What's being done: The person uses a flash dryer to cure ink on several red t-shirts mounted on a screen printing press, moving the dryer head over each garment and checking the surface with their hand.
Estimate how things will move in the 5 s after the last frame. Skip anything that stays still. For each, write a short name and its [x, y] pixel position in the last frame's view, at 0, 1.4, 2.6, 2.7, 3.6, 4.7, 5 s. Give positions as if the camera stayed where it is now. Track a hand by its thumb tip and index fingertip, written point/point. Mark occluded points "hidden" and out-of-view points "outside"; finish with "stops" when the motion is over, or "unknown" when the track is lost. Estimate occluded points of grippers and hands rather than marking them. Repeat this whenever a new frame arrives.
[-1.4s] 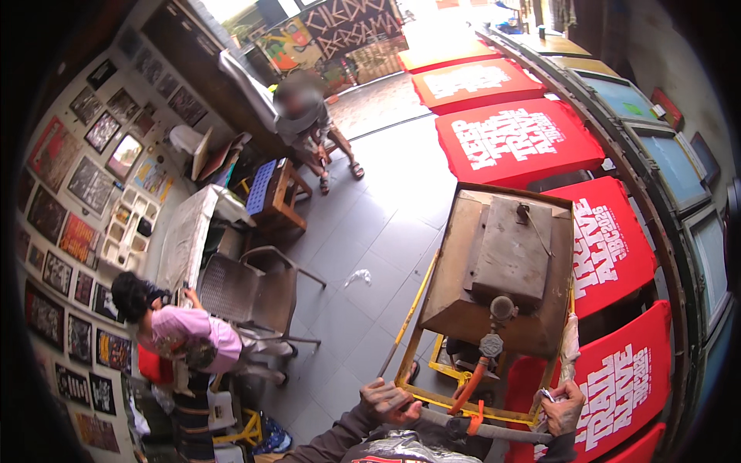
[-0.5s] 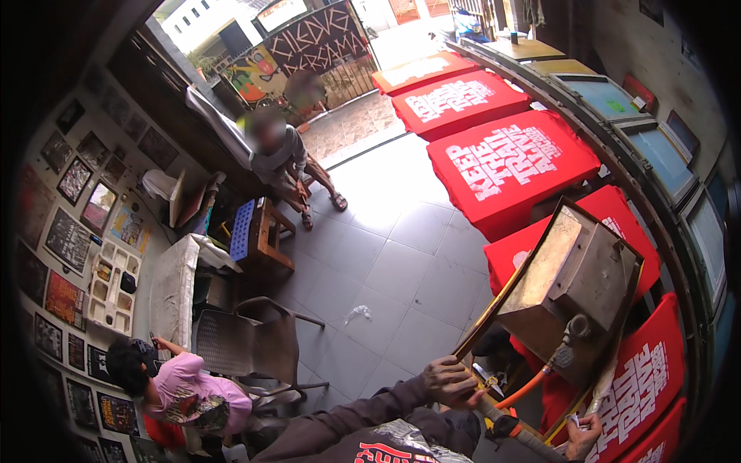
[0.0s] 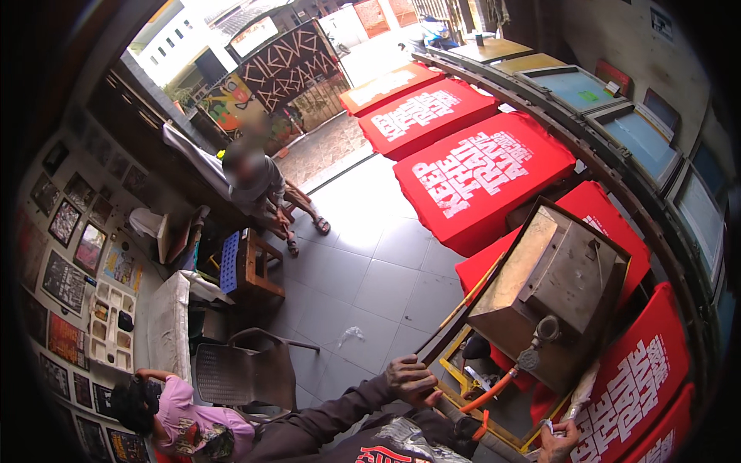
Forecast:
metal flash dryer on yellow frame: [553, 295] [541, 289] [532, 287] [532, 286] [551, 307] [565, 333] [579, 346]
small white scrap of paper: [549, 426] [489, 416] [469, 397] [469, 396] [488, 436] outside outside
left hand: [439, 390]/[431, 385] [395, 320]/[391, 317] [394, 282]/[391, 281] [395, 282]/[392, 281] [429, 328]/[428, 314] [426, 412]/[431, 400] [448, 312]/[457, 304]
right hand: [545, 423]/[550, 430] [487, 413]/[492, 422] [466, 396]/[470, 404] [466, 397]/[470, 405] [485, 434]/[487, 445] outside outside

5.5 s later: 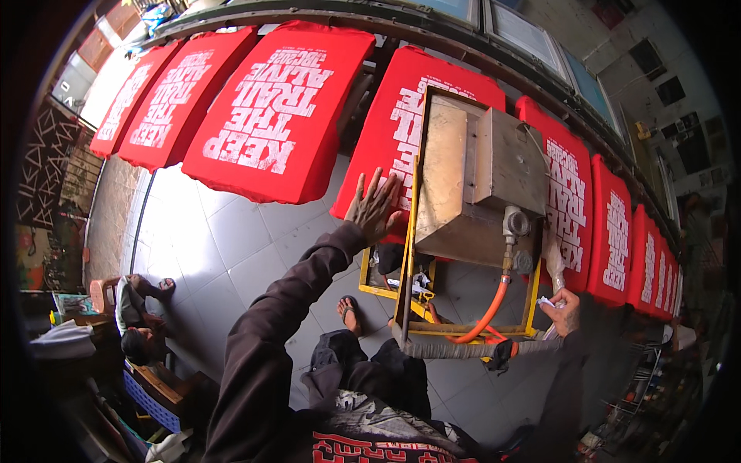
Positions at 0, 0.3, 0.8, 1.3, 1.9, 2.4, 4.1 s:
metal flash dryer on yellow frame: [486, 191] [487, 190] [486, 194] [478, 193] [444, 220] [419, 218] [409, 209]
small white scrap of paper: [546, 303] [545, 303] [543, 303] [540, 299] [527, 297] [524, 287] hidden
left hand: [401, 214]/[399, 182] [397, 221]/[398, 189] [423, 280]/[412, 235] [454, 350]/[435, 351] [439, 389]/[427, 395] [438, 395]/[431, 400] [435, 403]/[434, 400]
right hand: [543, 305]/[553, 307] [542, 306]/[552, 308] [539, 305]/[549, 307] [536, 301]/[546, 302] [524, 300]/[535, 298] [523, 290]/[530, 284] [478, 185]/[467, 163]

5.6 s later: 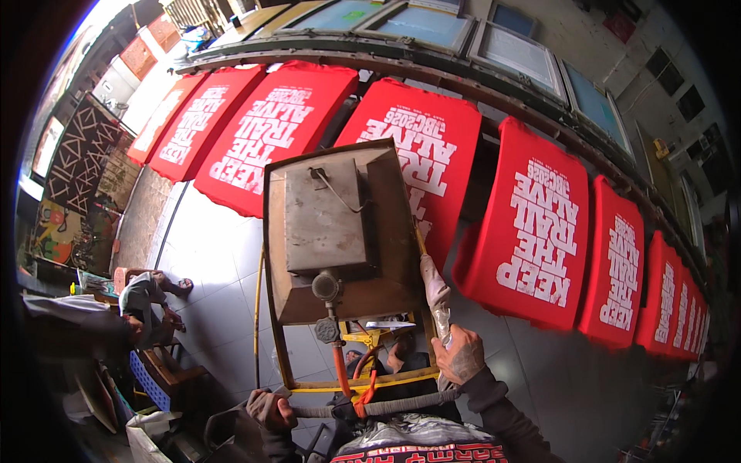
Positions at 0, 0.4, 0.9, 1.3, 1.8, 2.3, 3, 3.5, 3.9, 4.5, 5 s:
metal flash dryer on yellow frame: [336, 237] [322, 246] [293, 227] [271, 203] [256, 176] [249, 150] [263, 111] [268, 105] [276, 107] [270, 101] [264, 101]
left hand: [283, 399]/[282, 404] [279, 409]/[280, 415] [264, 393]/[266, 396] [243, 362]/[241, 369] [216, 314]/[214, 318] [209, 267]/[206, 271] [212, 200]/[210, 210] [217, 193]/[216, 207] [224, 204]/[221, 208] [226, 200]/[224, 203] [228, 200]/[224, 201]
right hand: [436, 340]/[450, 341] [426, 346]/[440, 346] [390, 305]/[403, 301] [369, 273]/[383, 272] [345, 241]/[360, 243] [338, 204]/[353, 205] [339, 156]/[353, 158] [343, 148]/[356, 150] [351, 153]/[366, 155] [301, 94]/[300, 90] [293, 103]/[292, 97]

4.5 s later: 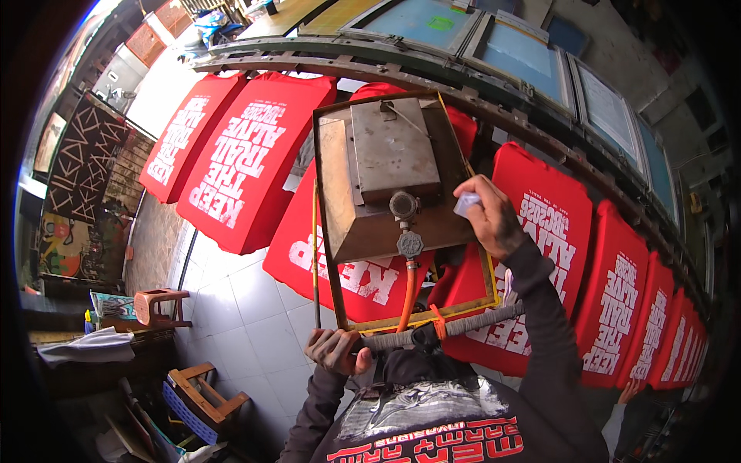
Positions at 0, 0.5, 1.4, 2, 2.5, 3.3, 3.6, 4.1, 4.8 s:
small white scrap of paper: [465, 204] [425, 187] [424, 178] hidden hidden hidden hidden hidden [526, 279]
left hand: [366, 345]/[353, 338] [369, 345]/[353, 336] [362, 342]/[348, 333] [359, 334]/[348, 333] [353, 333]/[341, 335] [332, 344]/[326, 344] [321, 343]/[315, 348] [318, 341]/[315, 347] [315, 339]/[314, 345]
right hand: [470, 205]/[466, 195] [431, 189]/[436, 185] [436, 178]/[439, 174] [495, 264]/[505, 266] [496, 272]/[503, 276] [529, 262]/[536, 247] [512, 252]/[526, 233] [517, 258]/[528, 244] [514, 300]/[523, 282]

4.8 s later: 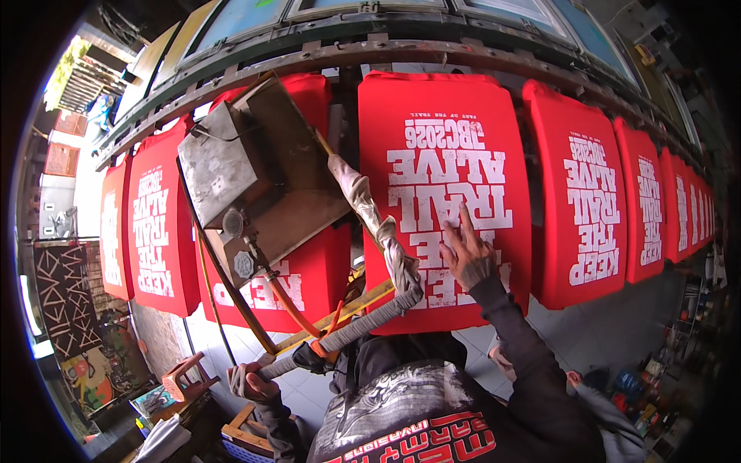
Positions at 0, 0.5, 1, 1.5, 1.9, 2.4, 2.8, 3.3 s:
metal flash dryer on yellow frame: [255, 182] [258, 184] [258, 189] [239, 210] [239, 257] [232, 267] [221, 248] [208, 233]
small white scrap of paper: [453, 215] hidden hidden hidden [427, 270] [413, 282] [396, 256] [376, 203]
left hand: [247, 372]/[259, 372] [247, 371]/[257, 374] [252, 368]/[261, 368] [271, 350]/[273, 366] [288, 388]/[290, 402] [294, 405]/[300, 415] [282, 391]/[290, 402] [274, 366]/[279, 375]
right hand: [448, 245]/[450, 220] [477, 256]/[464, 241] [446, 278]/[449, 255] [403, 240]/[409, 233] [403, 274]/[411, 270] [388, 287]/[393, 276] [370, 258]/[376, 254] [351, 212]/[353, 210]

